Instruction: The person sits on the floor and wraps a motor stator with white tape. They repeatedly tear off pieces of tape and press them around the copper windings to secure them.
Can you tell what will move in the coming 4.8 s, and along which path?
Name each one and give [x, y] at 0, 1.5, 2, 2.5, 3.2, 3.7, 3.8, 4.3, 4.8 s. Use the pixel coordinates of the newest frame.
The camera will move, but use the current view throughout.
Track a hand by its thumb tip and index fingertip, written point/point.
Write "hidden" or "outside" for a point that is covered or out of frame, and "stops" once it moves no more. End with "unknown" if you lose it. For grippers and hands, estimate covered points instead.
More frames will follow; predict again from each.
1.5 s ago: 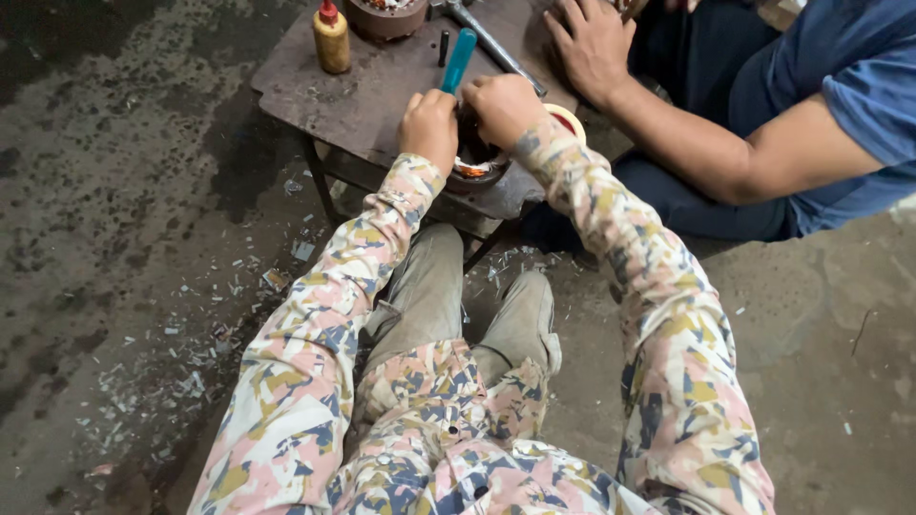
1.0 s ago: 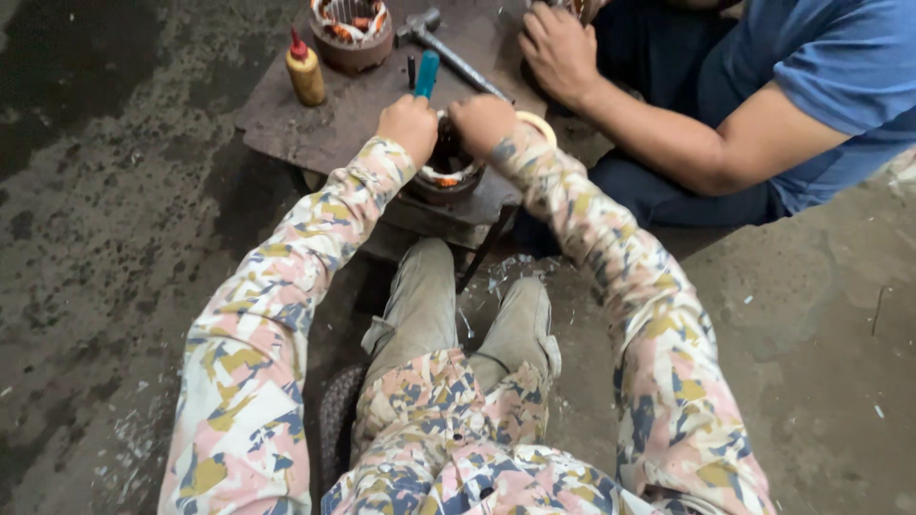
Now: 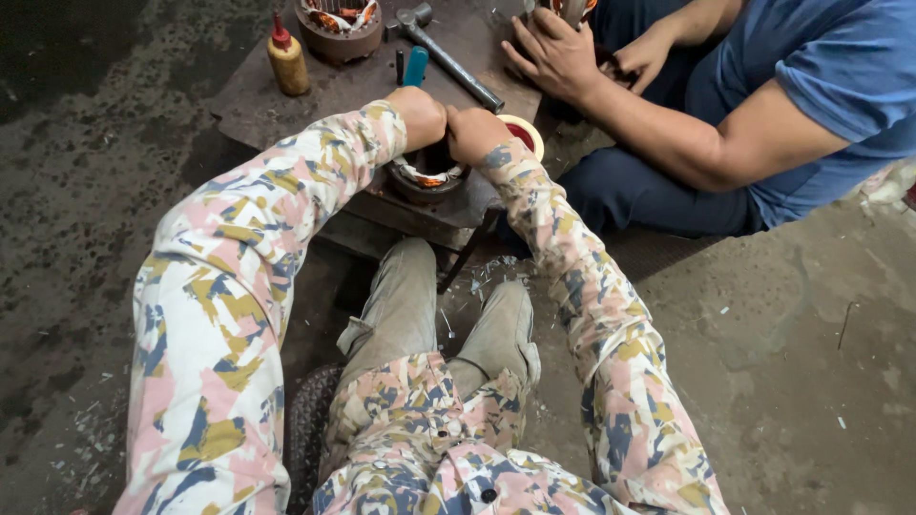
motor stator with copper windings: [428, 160] [442, 158] [442, 158] [437, 155] [439, 145] [441, 167] [443, 167] [433, 163] [433, 163]
left hand: [432, 124]/[433, 121] [437, 114]/[436, 111] [433, 112]/[432, 114] [421, 103]/[424, 94] [420, 113]/[425, 121] [389, 139]/[421, 126] [393, 139]/[425, 130] [386, 174]/[384, 169] [386, 205]/[383, 197]
right hand: [441, 128]/[439, 113] [456, 121]/[457, 114] [451, 122]/[448, 111] [517, 177]/[517, 165] [481, 318]/[479, 325] [479, 326]/[479, 335] [478, 329]/[479, 337] [480, 336]/[484, 339] [447, 241]/[456, 219]

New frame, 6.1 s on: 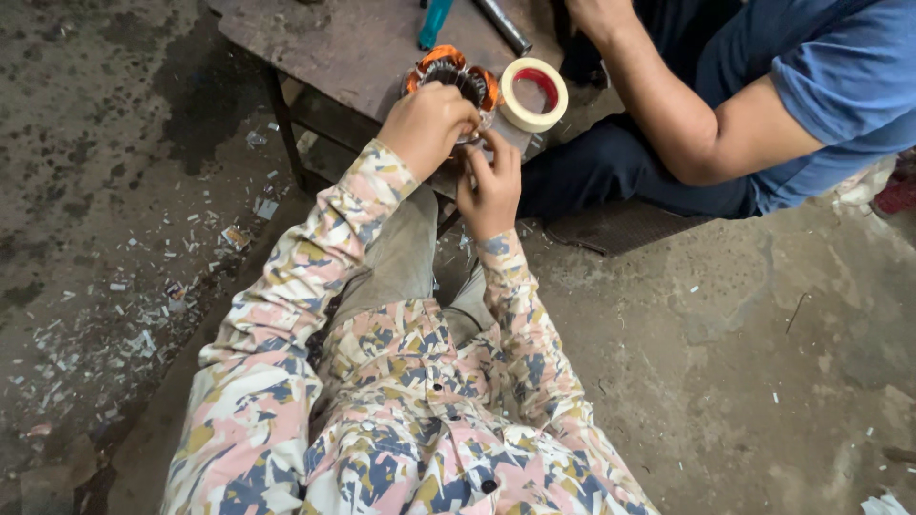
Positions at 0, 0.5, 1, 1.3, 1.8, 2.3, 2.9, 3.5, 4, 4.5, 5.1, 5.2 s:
left hand: [466, 123]/[468, 121] [451, 140]/[451, 134] [434, 151]/[443, 119] [453, 168]/[443, 135] [449, 157]/[451, 148] [408, 162]/[409, 138] [480, 131]/[465, 104] [473, 132]/[469, 105] [467, 127]/[465, 120] [465, 126]/[463, 121] stops
right hand: [469, 171]/[468, 147] [460, 181]/[457, 150] [454, 150]/[457, 139] [452, 147]/[456, 135] [460, 171]/[456, 141] [452, 133]/[466, 133] [476, 95]/[475, 100] [474, 107]/[485, 110] [473, 105]/[485, 107] [476, 115]/[482, 111] [467, 133]/[469, 110] [465, 132]/[468, 113]

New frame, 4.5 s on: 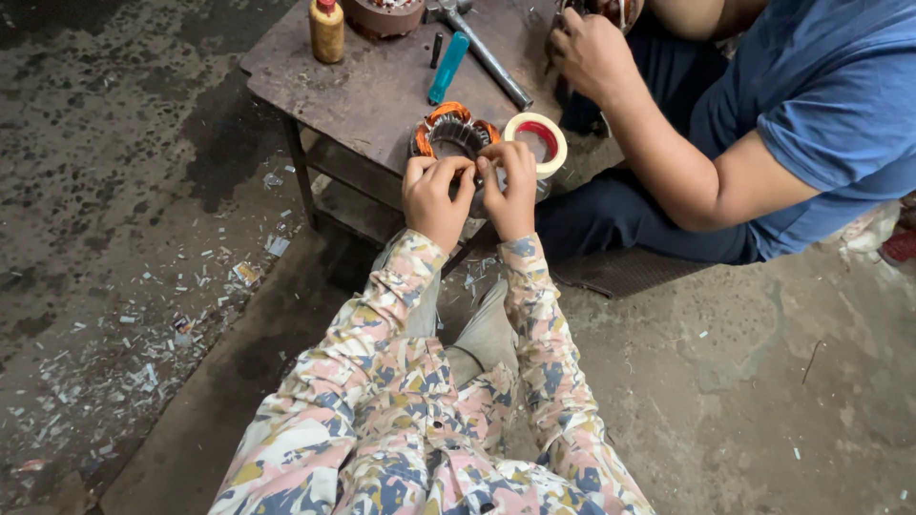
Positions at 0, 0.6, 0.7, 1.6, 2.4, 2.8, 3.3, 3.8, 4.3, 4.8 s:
motor stator with copper windings: [455, 146] [454, 146] [456, 147] [457, 151] [455, 147] [458, 154] [457, 151] [450, 155] [452, 166] [453, 171]
left hand: [471, 172]/[469, 167] [465, 169]/[466, 162] [466, 170]/[465, 166] [460, 172]/[455, 175] [464, 203]/[466, 169] [467, 195]/[468, 185] [465, 193]/[468, 170] [456, 198]/[466, 173] [447, 143]/[447, 119] [448, 129]/[453, 127]
right hand: [481, 162]/[487, 158] [473, 178]/[474, 157] [471, 178]/[474, 160] [466, 185]/[469, 174] [468, 123]/[478, 101] [468, 101]/[470, 98] [464, 107]/[471, 104] [456, 117]/[465, 115] [468, 126]/[479, 126] [472, 140]/[475, 135]

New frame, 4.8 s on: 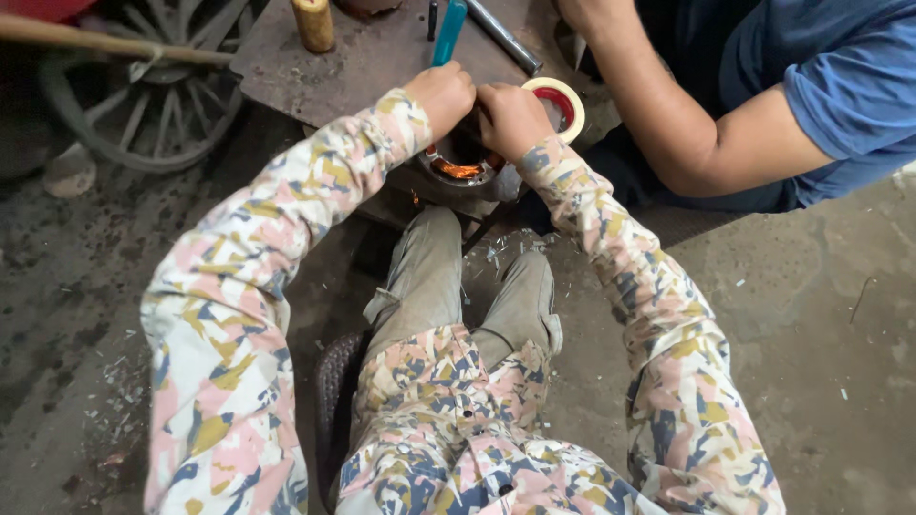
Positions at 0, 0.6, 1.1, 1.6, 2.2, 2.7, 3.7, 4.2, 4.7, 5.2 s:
motor stator with copper windings: [464, 146] [455, 140] [462, 135] [461, 130] [474, 114] [473, 144] [470, 138] [467, 136] [467, 131] [463, 128]
left hand: [454, 102]/[459, 98] [444, 98]/[449, 94] [466, 74]/[462, 75] [427, 75]/[413, 80] [462, 69]/[473, 51] [480, 104]/[477, 103] [483, 79]/[467, 83] [477, 76]/[460, 76] [422, 134]/[410, 139] [453, 100]/[439, 88]
right hand: [480, 111]/[482, 104] [478, 113]/[473, 98] [458, 78]/[472, 82] [487, 71]/[481, 87] [488, 113]/[515, 96] [491, 108]/[491, 94] [476, 90]/[481, 90] [473, 79]/[484, 86] [470, 108]/[481, 92] [488, 125]/[511, 116]

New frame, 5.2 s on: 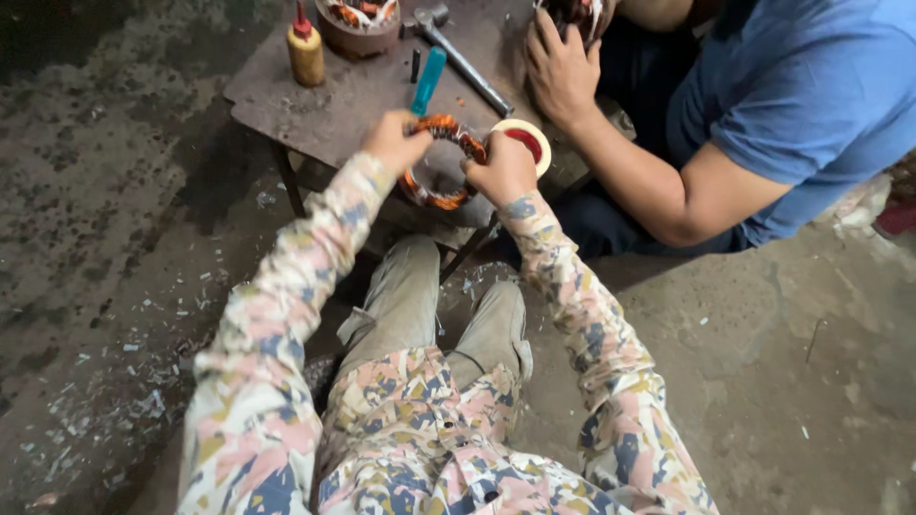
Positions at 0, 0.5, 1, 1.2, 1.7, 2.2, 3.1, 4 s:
motor stator with copper windings: [442, 163] [444, 167] [442, 181] [445, 180] [446, 181] [447, 172] [439, 163] [429, 172]
left hand: [433, 137]/[421, 126] [447, 123]/[449, 120] [440, 138]/[439, 133] [438, 137]/[437, 134] [437, 141]/[436, 138] [449, 120]/[444, 122] [419, 159]/[396, 153] [417, 134]/[418, 132]
right hand: [465, 161]/[487, 155] [463, 149]/[468, 126] [460, 145]/[460, 134] [457, 141]/[464, 137] [459, 137]/[465, 135] [454, 124]/[468, 131] [439, 144]/[447, 120] [453, 143]/[449, 131]

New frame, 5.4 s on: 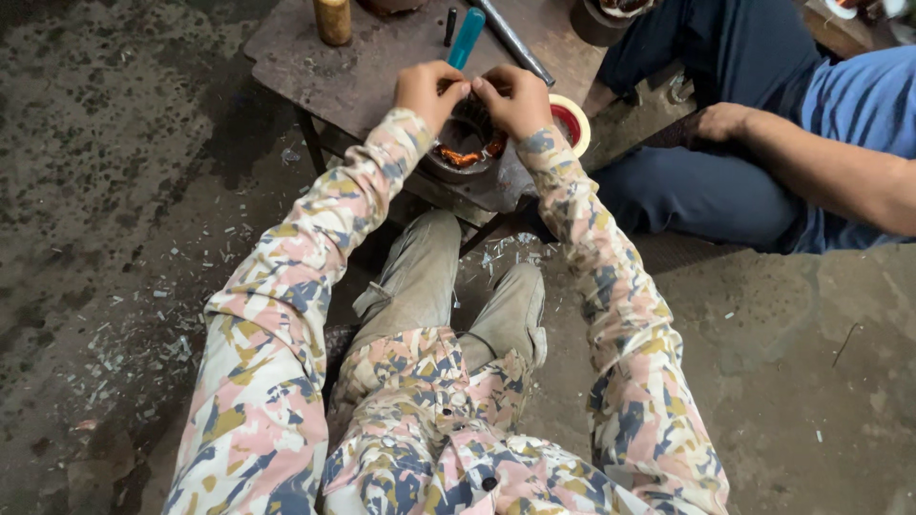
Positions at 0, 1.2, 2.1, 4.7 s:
white tape roll with red core: [560, 127] [560, 127] [560, 127] outside
left hand: [468, 83]/[464, 76] [470, 77]/[467, 76] [455, 102]/[455, 101] unknown
right hand: [473, 77]/[482, 74] [471, 86]/[478, 71] [477, 112]/[483, 101] outside

